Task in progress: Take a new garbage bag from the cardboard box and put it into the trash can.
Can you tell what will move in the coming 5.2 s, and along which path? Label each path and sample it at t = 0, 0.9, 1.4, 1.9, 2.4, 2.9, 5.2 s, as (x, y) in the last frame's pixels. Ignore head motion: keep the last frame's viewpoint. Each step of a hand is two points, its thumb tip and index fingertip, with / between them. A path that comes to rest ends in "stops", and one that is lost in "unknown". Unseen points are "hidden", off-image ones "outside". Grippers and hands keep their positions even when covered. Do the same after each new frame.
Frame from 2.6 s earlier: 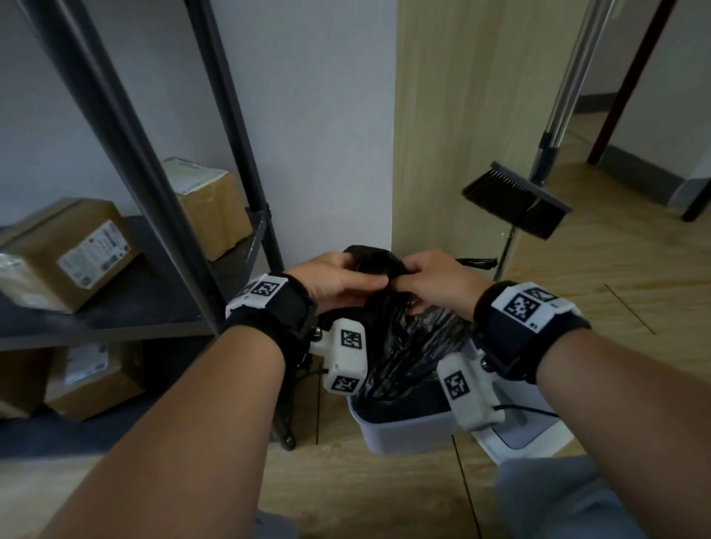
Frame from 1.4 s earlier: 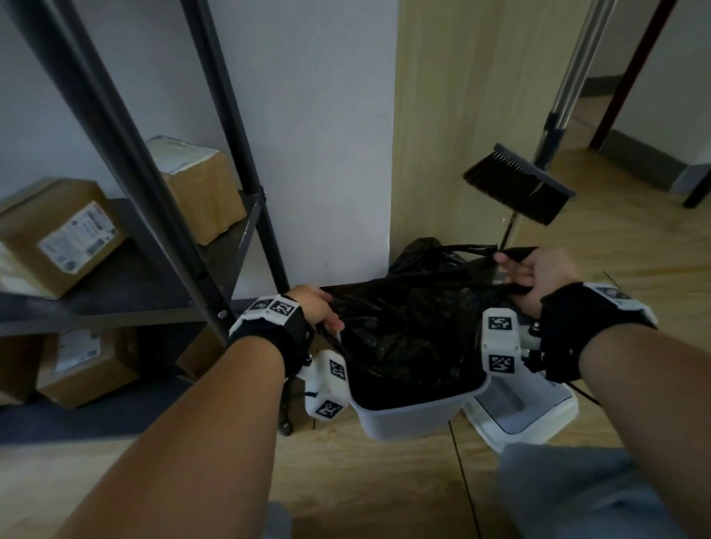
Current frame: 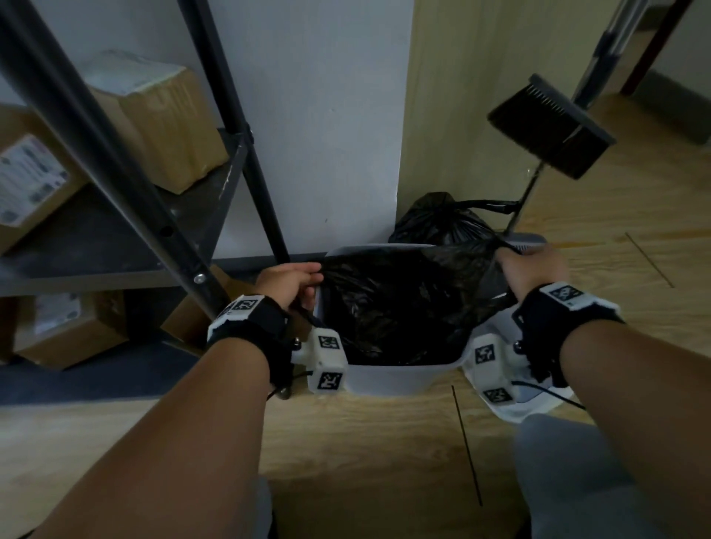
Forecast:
new black garbage bag: (405, 306) (397, 322) (386, 336) (387, 326) (397, 353) (398, 364) (429, 424)
light gray trash can: (398, 372) (398, 372) (398, 372) (398, 372) (395, 285) (404, 291) hidden
left hand: (310, 280)/(319, 269) (345, 325)/(328, 337) unknown
right hand: (498, 250)/(510, 268) (465, 331)/(475, 321) (462, 371)/(468, 346) (470, 305)/(463, 303) (459, 296)/(465, 314) (469, 304)/(461, 298) (446, 334)/(475, 349)

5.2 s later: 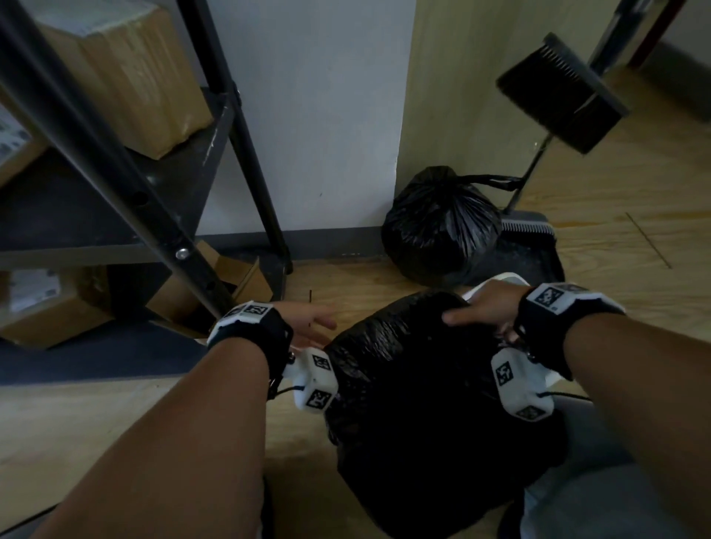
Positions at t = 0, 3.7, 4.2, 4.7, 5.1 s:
new black garbage bag: (428, 406) hidden (395, 315) (393, 313) (405, 326)
white and gray swing lid: (494, 284) (521, 327) (519, 322) (528, 325) (517, 300)
right hand: (446, 314)/(476, 330) (501, 362)/(501, 368) (482, 373)/(481, 364) (482, 374)/(481, 362) (506, 321)/(522, 326)

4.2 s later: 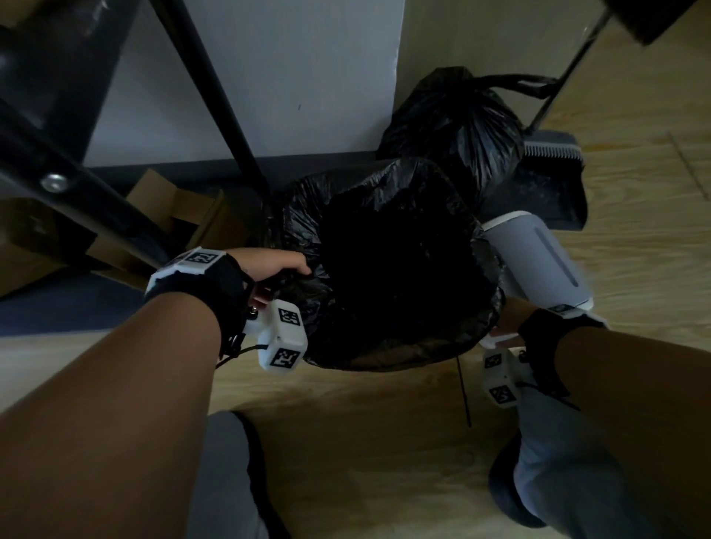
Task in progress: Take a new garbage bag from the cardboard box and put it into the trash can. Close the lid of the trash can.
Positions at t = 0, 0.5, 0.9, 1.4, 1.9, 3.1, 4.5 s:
new black garbage bag: (391, 267) (388, 264) (399, 283) (450, 370) (418, 461) stops
light gray trash can: (391, 278) (388, 275) (391, 286) (405, 374) (380, 417) stops
white and gray swing lid: (535, 267) (547, 270) (539, 242) (574, 166) (442, 124) (404, 217) (389, 268)
left hand: (315, 279)/(298, 288) (315, 265)/(300, 273) (294, 236)/(289, 240) (293, 178)/(279, 173) (304, 80)/(291, 135) (314, 172)/(311, 207) (300, 224)/(297, 240)
right hand: (487, 322)/(487, 314) (487, 323)/(488, 311) (523, 267)/(542, 273) (589, 153)/(586, 139) (493, 194)/(493, 175) (505, 78)/(477, 138) (456, 169)/(444, 204)

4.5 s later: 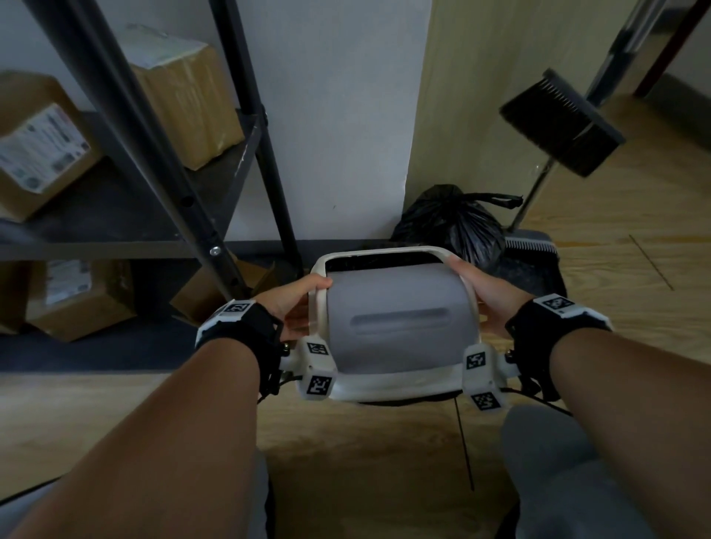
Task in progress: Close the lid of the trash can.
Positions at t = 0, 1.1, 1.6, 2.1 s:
left hand: (335, 286)/(330, 299) (331, 263)/(328, 281) (340, 261)/(335, 289) (333, 270)/(334, 298)
right hand: (444, 254)/(439, 279) (443, 231)/(438, 268) (445, 237)/(446, 276) (452, 255)/(444, 293)

